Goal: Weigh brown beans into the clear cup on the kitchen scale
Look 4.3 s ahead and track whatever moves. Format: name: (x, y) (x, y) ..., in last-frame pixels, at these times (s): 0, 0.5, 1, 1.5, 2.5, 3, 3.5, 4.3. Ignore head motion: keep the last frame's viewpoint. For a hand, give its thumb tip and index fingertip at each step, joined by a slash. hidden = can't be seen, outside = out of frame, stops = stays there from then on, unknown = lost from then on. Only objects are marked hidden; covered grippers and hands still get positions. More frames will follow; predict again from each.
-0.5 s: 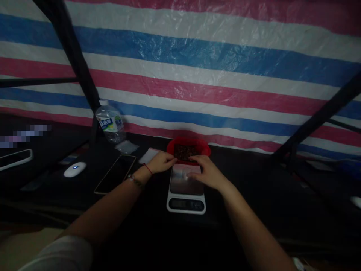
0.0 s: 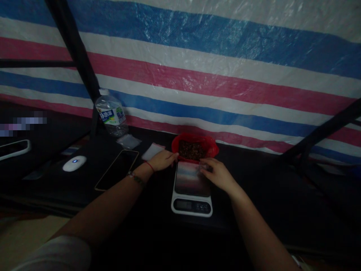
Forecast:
small clear plastic cup: (202, 167) (191, 164) (182, 165) (204, 173) (195, 172) (193, 172) (192, 169) (186, 167)
left hand: (179, 154)/(177, 166) (179, 151)/(178, 164) (177, 149)/(178, 163) (172, 171)/(180, 164) (176, 178)/(179, 166) stops
right hand: (203, 169)/(199, 160) (193, 165)/(189, 158) (185, 166)/(177, 159) (208, 176)/(202, 167) (197, 174)/(190, 166) (195, 173)/(188, 166) (193, 172)/(186, 162) (189, 168)/(180, 161)

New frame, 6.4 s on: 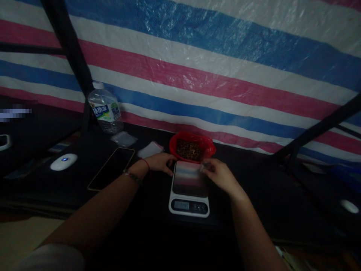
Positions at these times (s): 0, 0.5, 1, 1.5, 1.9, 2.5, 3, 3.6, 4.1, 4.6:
small clear plastic cup: (204, 168) (184, 165) (218, 160) (216, 161) (190, 173) stops
left hand: (173, 177)/(178, 164) (173, 175)/(177, 165) (167, 153)/(165, 155) (168, 147)/(165, 151) (178, 147)/(175, 152) (161, 144)/(152, 139) (170, 155)/(165, 142) (166, 151)/(160, 138) (163, 157)/(161, 143) (166, 157)/(168, 145)
right hand: (204, 169)/(201, 160) (189, 165)/(182, 157) (218, 160)/(219, 151) (214, 164)/(217, 154) (194, 179)/(193, 164) (182, 155)/(180, 141) (190, 151)/(185, 148) (188, 154)/(185, 147) (191, 151)/(186, 146) (192, 149)/(187, 147)

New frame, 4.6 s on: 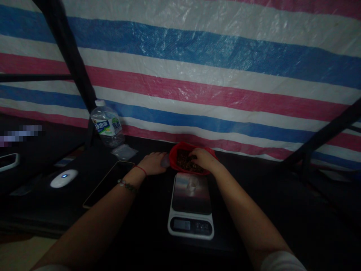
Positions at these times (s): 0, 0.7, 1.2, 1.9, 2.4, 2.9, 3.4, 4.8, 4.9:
small clear plastic cup: (191, 185) (188, 159) (182, 160) (182, 161) (182, 161) (181, 155) (184, 158) (181, 156) (181, 155)
left hand: (166, 169)/(168, 156) (193, 165)/(195, 160) (188, 165)/(185, 157) (188, 165)/(185, 160) (187, 165)/(186, 159) (185, 158)/(182, 149) (186, 163)/(185, 154) (184, 158)/(182, 148) (184, 159)/(182, 149)
right hand: (192, 160)/(188, 157) (194, 156)/(189, 155) (188, 160)/(181, 157) (186, 158)/(185, 157) (184, 154)/(185, 155) (194, 160)/(191, 157) (192, 164)/(190, 162) (189, 165)/(184, 159) (189, 165)/(184, 161)

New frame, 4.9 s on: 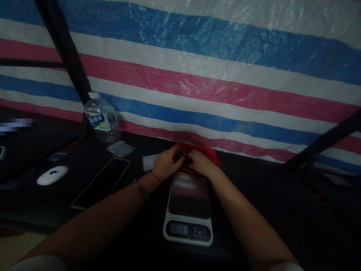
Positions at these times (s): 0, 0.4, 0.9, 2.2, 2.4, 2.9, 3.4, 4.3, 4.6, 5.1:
small clear plastic cup: (180, 154) (181, 157) (180, 156) (178, 158) (178, 158) (182, 158) (183, 157) (187, 156) (189, 158) (203, 157)
left hand: (183, 158)/(181, 148) (185, 161)/(183, 152) (183, 160)/(184, 151) (180, 160)/(178, 150) (181, 161)/(180, 149) (185, 163)/(185, 154) (186, 161)/(185, 152) (185, 154)/(184, 152) (185, 154)/(184, 151) (186, 157)/(183, 160)
right hand: (187, 164)/(183, 160) (190, 162)/(186, 159) (193, 158)/(190, 157) (197, 164)/(195, 163) (197, 165)/(195, 164) (193, 158)/(191, 156) (194, 153)/(189, 152) (186, 162)/(183, 149) (192, 156)/(190, 151) (204, 152)/(201, 150)

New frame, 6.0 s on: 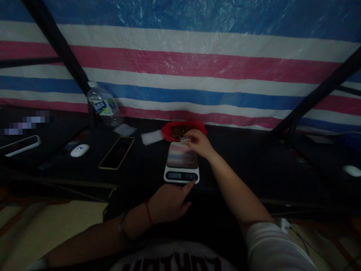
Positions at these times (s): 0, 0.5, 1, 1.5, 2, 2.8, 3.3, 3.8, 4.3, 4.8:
small clear plastic cup: (185, 142) (183, 154) (183, 154) (183, 154) (183, 154) (183, 154) (183, 154) (182, 151) (174, 131) (177, 132)
left hand: (189, 204)/(196, 182) (193, 202)/(195, 178) (194, 201)/(196, 178) (194, 199)/(196, 177) (193, 200)/(196, 177) (159, 137)/(160, 126) unknown
right hand: (185, 142)/(184, 135) (192, 136)/(190, 129) (196, 135)/(193, 135) (195, 136)/(192, 136) (195, 137)/(192, 137) (188, 141)/(184, 138) (189, 140)/(186, 137) (182, 137)/(179, 129) (181, 136)/(178, 133) (183, 129)/(180, 127)

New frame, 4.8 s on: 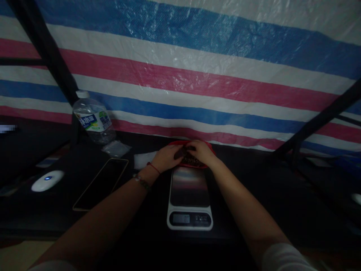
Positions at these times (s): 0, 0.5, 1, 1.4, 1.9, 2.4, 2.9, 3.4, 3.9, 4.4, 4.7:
left hand: (183, 157)/(185, 148) (184, 156)/(185, 146) (184, 156)/(185, 146) (182, 153)/(182, 144) (183, 156)/(183, 147) (184, 157)/(185, 145) (186, 158)/(185, 150) (182, 153)/(179, 141) (183, 156)/(182, 143) (183, 157)/(184, 146) (185, 157)/(185, 148)
right hand: (188, 150)/(184, 148) (186, 150)/(180, 145) (190, 145)/(181, 143) (189, 164)/(186, 156) (192, 157)/(187, 156) (188, 149)/(184, 147) (186, 150)/(181, 149) (192, 160)/(189, 156) (190, 160)/(186, 156) (193, 152)/(188, 151) (187, 149)/(182, 146)

